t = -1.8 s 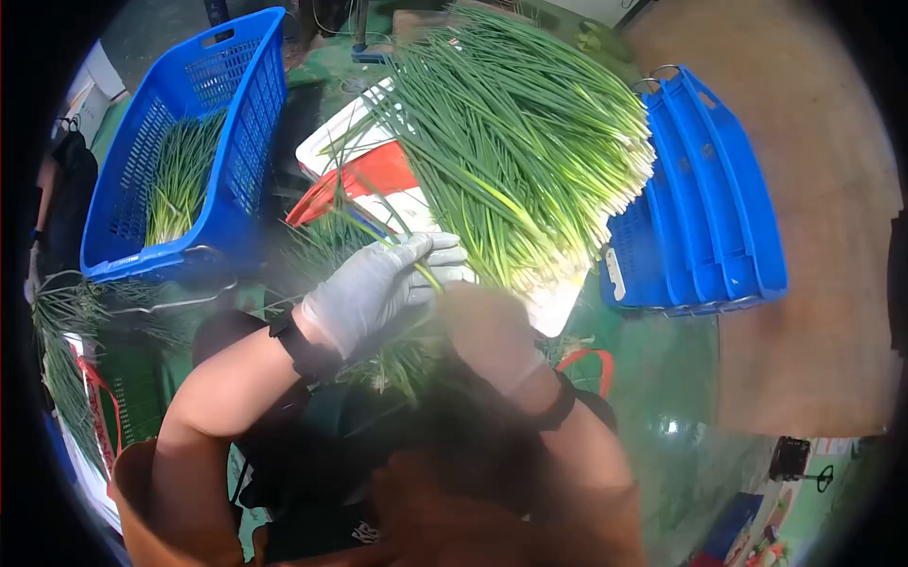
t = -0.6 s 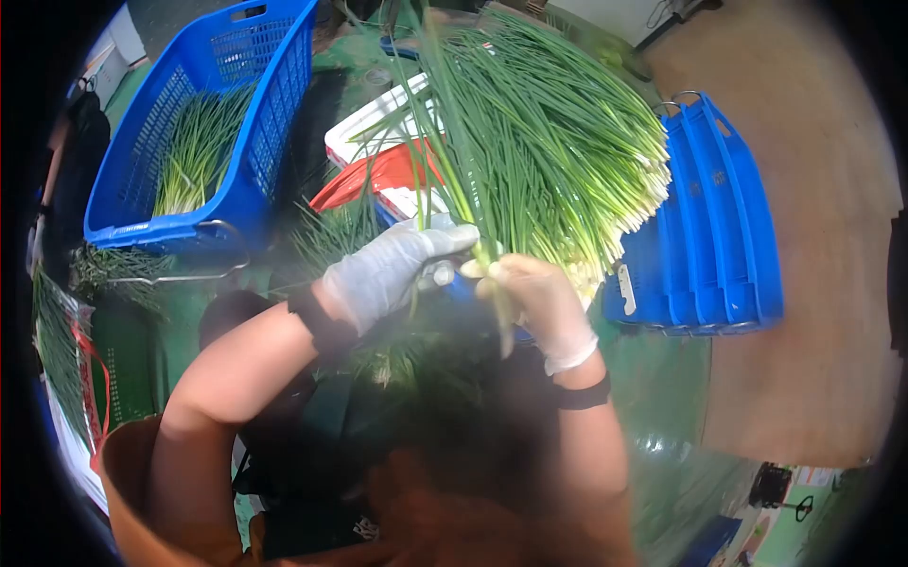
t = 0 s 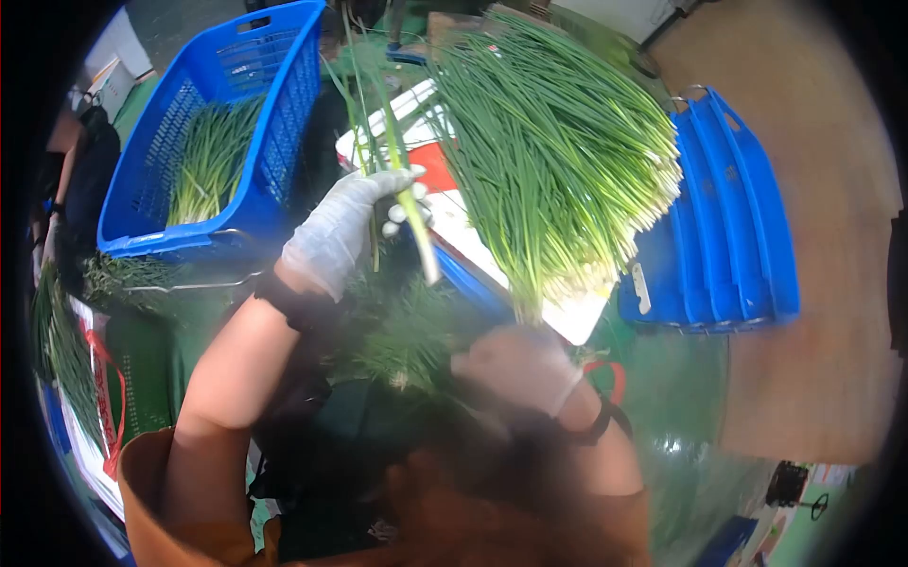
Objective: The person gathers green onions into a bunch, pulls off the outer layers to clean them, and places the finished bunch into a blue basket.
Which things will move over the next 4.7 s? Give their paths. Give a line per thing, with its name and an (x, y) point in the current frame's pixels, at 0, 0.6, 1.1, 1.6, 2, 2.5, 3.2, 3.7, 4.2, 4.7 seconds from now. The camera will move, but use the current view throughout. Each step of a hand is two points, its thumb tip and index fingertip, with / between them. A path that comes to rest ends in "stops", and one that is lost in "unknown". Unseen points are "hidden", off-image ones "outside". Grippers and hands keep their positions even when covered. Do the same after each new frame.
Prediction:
bunch of green onions: (396, 153) (459, 210) (466, 215) (443, 201) (421, 183) (388, 183) (416, 201) (416, 194) (421, 203) (447, 232)
left hand: (404, 177)/(417, 173) (488, 241)/(495, 234) (487, 249)/(496, 232) (474, 231)/(482, 217) (455, 202)/(464, 191) (410, 183)/(431, 214) (455, 236)/(460, 225) (457, 225)/(461, 213) (464, 223)/(470, 218) (486, 261)/(491, 259)
right hand: (465, 376)/(486, 368) (509, 288)/(527, 287) (530, 273)/(543, 253) (507, 280)/(511, 261) (475, 313)/(479, 307) (518, 296)/(536, 297) (464, 338)/(469, 334) (477, 320)/(479, 323) (539, 289)/(551, 293) (477, 316)/(498, 303)

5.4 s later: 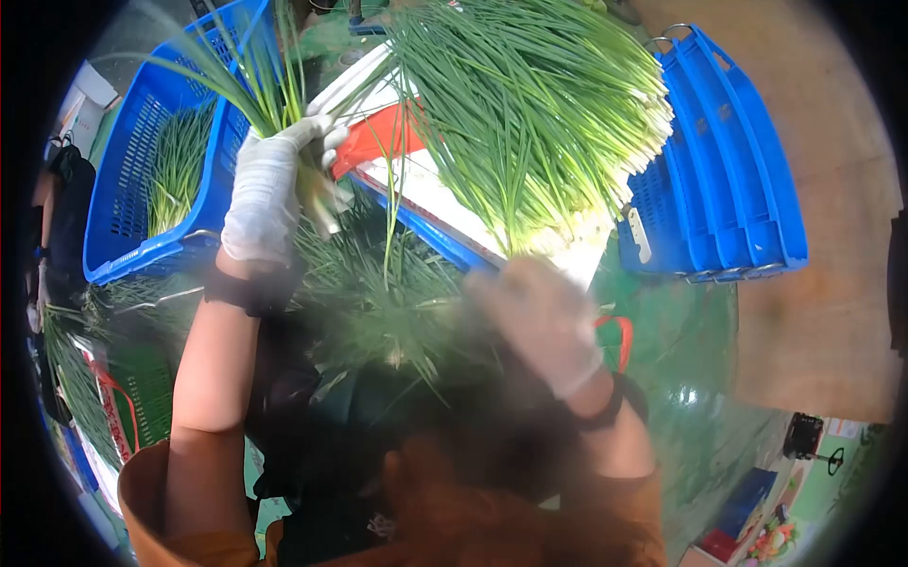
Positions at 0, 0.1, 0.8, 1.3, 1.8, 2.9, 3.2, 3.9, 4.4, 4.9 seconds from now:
bunch of green onions: (281, 116) (318, 130) (360, 151) (403, 184) (363, 165) (326, 176) (344, 190) (253, 134) (374, 181) (378, 175)
left hand: (327, 115)/(324, 111) (373, 141)/(378, 144) (404, 163)/(415, 167) (447, 210)/(450, 197) (414, 194)/(421, 178) (368, 198)/(358, 189) (382, 216)/(375, 201) (304, 134)/(306, 139) (420, 202)/(431, 198) (425, 198)/(431, 178)
right hand: (472, 295)/(503, 306) (509, 249)/(531, 267) (433, 358)/(441, 353) (470, 268)/(481, 276) (444, 279)/(458, 279) (379, 244)/(384, 250) (372, 260)/(380, 258) (463, 279)/(499, 287) (508, 240)/(525, 243) (459, 268)/(465, 273)

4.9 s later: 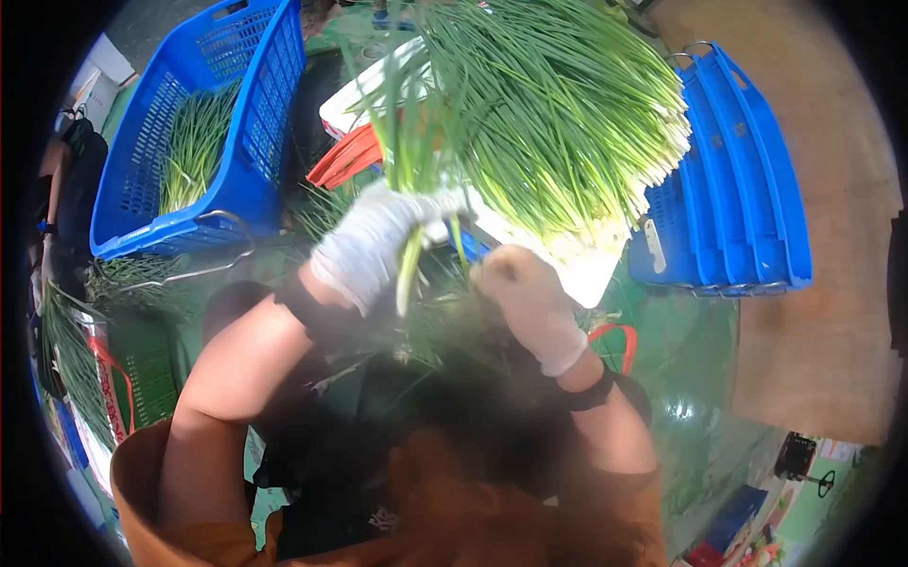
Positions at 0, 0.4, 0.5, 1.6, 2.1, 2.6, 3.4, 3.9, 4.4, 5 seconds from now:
bunch of green onions: (413, 167) (371, 131) (318, 106) (418, 175) (423, 182) (423, 187) (407, 164) (417, 167) (389, 146) (420, 179)
left hand: (460, 194)/(464, 175) (397, 135)/(417, 133) (345, 97)/(372, 97) (457, 206)/(466, 199) (463, 208)/(473, 198) (471, 224)/(472, 206) (463, 183)/(467, 174) (469, 192)/(477, 172) (433, 170)/(446, 160) (466, 211)/(463, 207)
right hand: (485, 265)/(491, 272) (480, 281)/(486, 294) (540, 226)/(549, 228) (503, 262)/(523, 239) (456, 265)/(470, 236) (478, 260)/(467, 276) (498, 255)/(514, 255) (489, 235)/(488, 254) (532, 204)/(521, 206) (474, 259)/(470, 270)

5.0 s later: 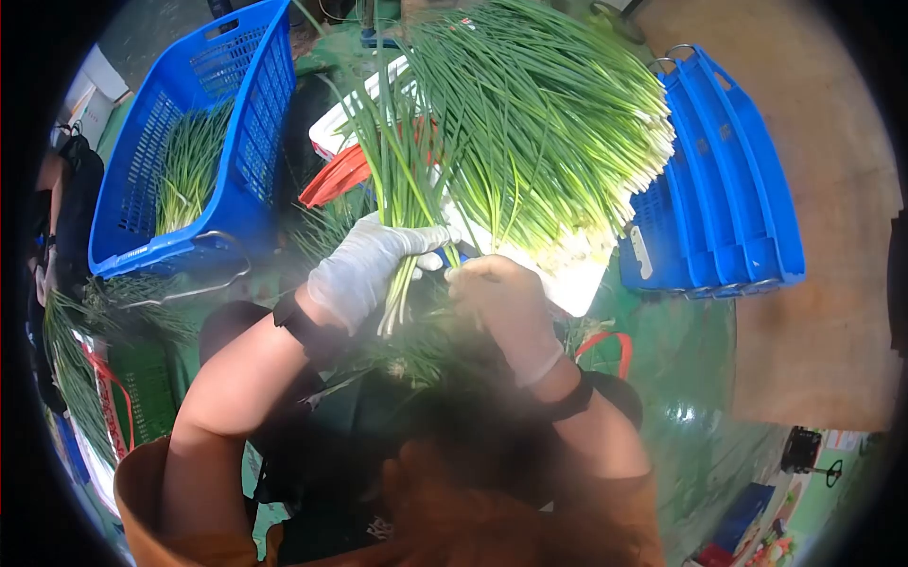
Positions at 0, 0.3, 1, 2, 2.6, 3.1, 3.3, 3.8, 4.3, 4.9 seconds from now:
bunch of green onions: (406, 198) (336, 157) (367, 163) (356, 152) (388, 173) (356, 152) (373, 166) (378, 184) (407, 193) (293, 129)
left hand: (450, 228)/(447, 224) (374, 178)/(376, 163) (408, 184)/(412, 167) (398, 157)/(412, 154) (425, 189)/(439, 178) (384, 155)/(400, 156) (407, 179)/(418, 177) (413, 203)/(424, 204) (446, 214)/(457, 215) (325, 128)/(332, 121)
right hand: (460, 274)/(456, 284) (461, 346)/(465, 349) (440, 371)/(454, 363) (546, 248)/(562, 248) (449, 288)/(449, 301) (570, 239)/(579, 227) (550, 249)/(554, 247) (574, 242)/(579, 240) (476, 267)/(488, 264) (482, 347)/(491, 341)

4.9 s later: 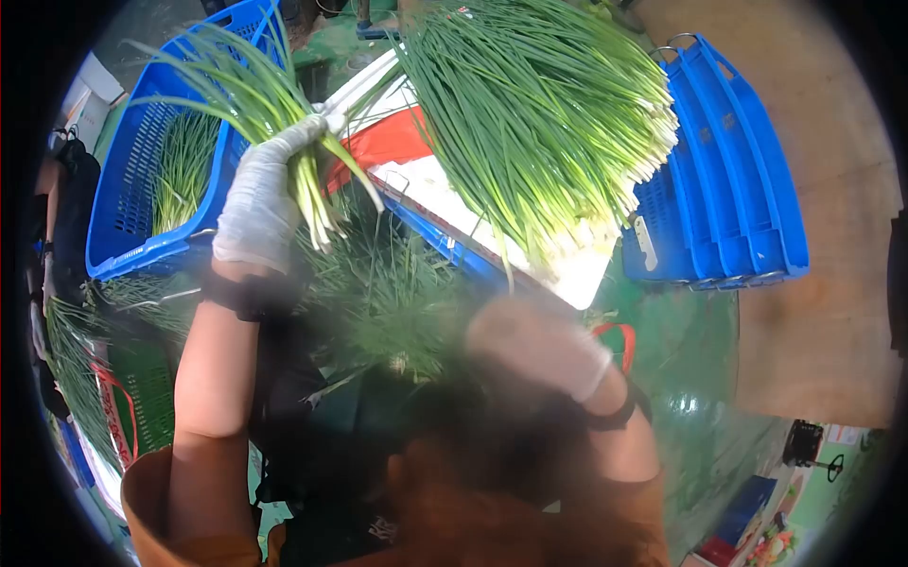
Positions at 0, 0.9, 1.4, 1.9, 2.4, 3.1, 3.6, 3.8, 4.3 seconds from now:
bunch of green onions: (284, 122) (417, 186) (421, 169) (373, 167) (376, 175) (383, 174) (387, 180) (391, 184) (347, 153)
left hand: (316, 120)/(324, 113) (458, 203)/(463, 208) (459, 189)/(472, 192) (421, 186)/(414, 170) (419, 192)/(428, 176) (423, 197)/(433, 192) (432, 197)/(438, 196) (444, 205)/(450, 200) (385, 170)/(394, 163)
right hand: (483, 342)/(492, 336) (477, 261)/(483, 254) (487, 258)/(491, 268) (520, 242)/(514, 237) (434, 299)/(445, 305) (491, 245)/(465, 272) (470, 259)/(486, 269) (463, 256)/(460, 260) (525, 222)/(558, 181)

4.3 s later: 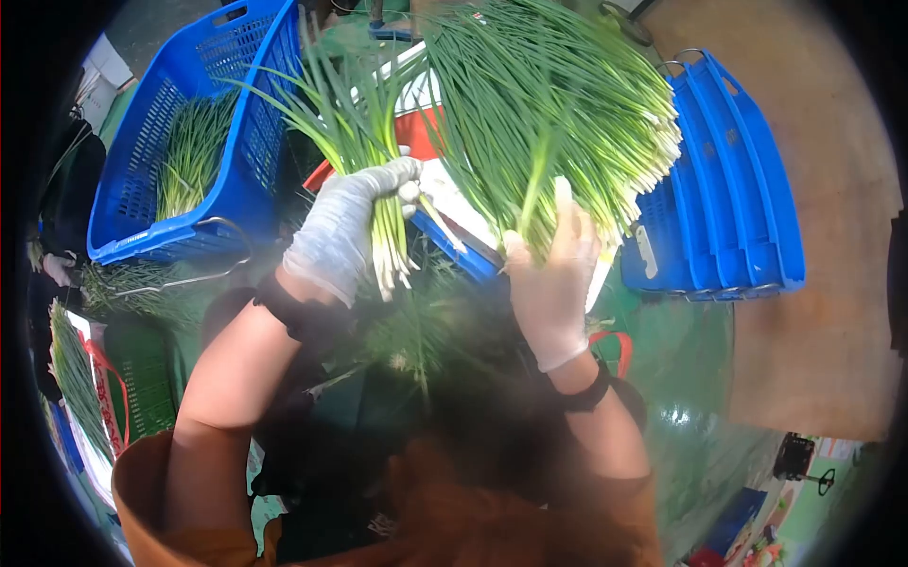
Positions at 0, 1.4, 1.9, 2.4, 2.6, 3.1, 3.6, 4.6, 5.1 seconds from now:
bunch of green onions: (366, 149) (412, 183) (366, 141) (399, 158) (414, 170) (385, 158) (409, 178) (394, 173) (395, 163)
left hand: (402, 168)/(411, 161) (453, 211)/(465, 204) (407, 163)/(414, 155) (436, 181)/(454, 184) (443, 195)/(456, 191) (424, 179)/(433, 174) (445, 210)/(451, 204) (428, 203)/(441, 205) (438, 184)/(447, 174)
right hand: (536, 225)/(569, 188) (472, 256)/(476, 261) (450, 375)/(463, 362) (451, 282)/(438, 307) (446, 312)/(455, 316) (511, 244)/(531, 251) (480, 271)/(478, 281) (543, 228)/(558, 223) (544, 240)/(556, 236)

